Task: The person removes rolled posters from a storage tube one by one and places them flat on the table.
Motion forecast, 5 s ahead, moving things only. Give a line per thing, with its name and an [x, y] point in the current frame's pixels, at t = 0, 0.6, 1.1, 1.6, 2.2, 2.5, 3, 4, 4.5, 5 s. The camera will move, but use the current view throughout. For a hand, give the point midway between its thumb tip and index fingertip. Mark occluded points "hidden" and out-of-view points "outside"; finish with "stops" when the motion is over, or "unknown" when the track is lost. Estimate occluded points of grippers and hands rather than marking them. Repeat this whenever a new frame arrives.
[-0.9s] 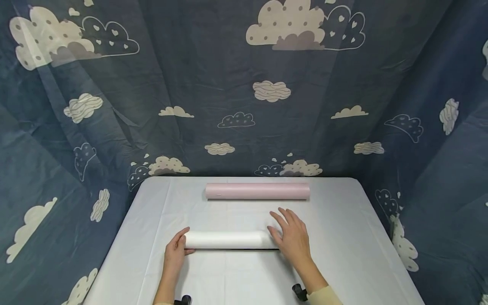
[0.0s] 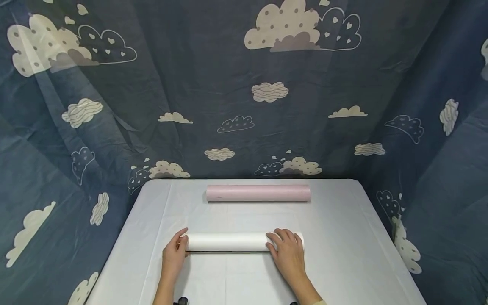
racing poster with white back: [244, 242] [244, 242] [242, 243] [245, 248] [252, 257] stops
left hand: [195, 230] [220, 235] [220, 243] [231, 259] [246, 274] [255, 279] [262, 270] [270, 267] [268, 271] [262, 275]
right hand: [274, 238] [274, 238] [272, 231] [269, 224] [271, 224] [267, 225] [257, 228] [269, 241] [268, 256] [273, 256]

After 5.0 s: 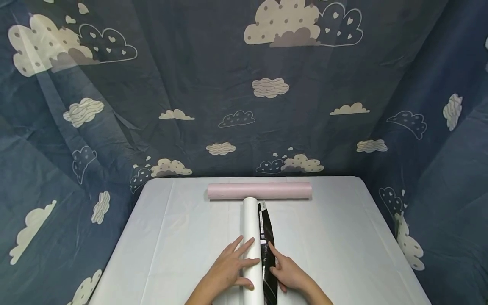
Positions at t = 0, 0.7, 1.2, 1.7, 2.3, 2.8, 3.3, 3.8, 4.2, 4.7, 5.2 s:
racing poster with white back: [257, 255] [261, 250] [268, 249] [267, 249] [270, 249] [270, 249] [268, 248] stops
left hand: [263, 273] [275, 267] [272, 268] [269, 264] [264, 267] [258, 271] [254, 270] [250, 265] [247, 264] [243, 263] [240, 258]
right hand: [274, 254] [284, 252] [291, 252] [295, 250] [301, 248] [305, 248] [305, 245] [308, 241] [311, 241] [313, 240] [316, 240]

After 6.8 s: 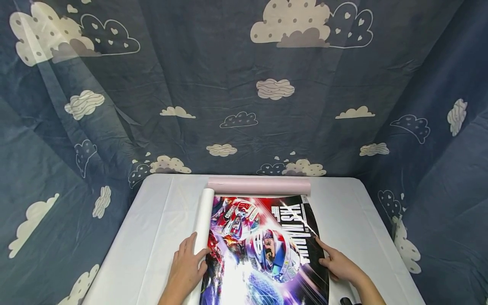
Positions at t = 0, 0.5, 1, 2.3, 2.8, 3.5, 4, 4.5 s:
racing poster with white back: [257, 252] [251, 251] [250, 252] [241, 252] [244, 246] [240, 252] [246, 257] [246, 258]
left hand: [213, 254] [202, 251] [193, 252] [174, 238] [169, 234] [162, 233] [174, 237] [176, 241]
right hand: [323, 248] [323, 248] [329, 249] [326, 248] [337, 245] [342, 247] [336, 255] [333, 256]

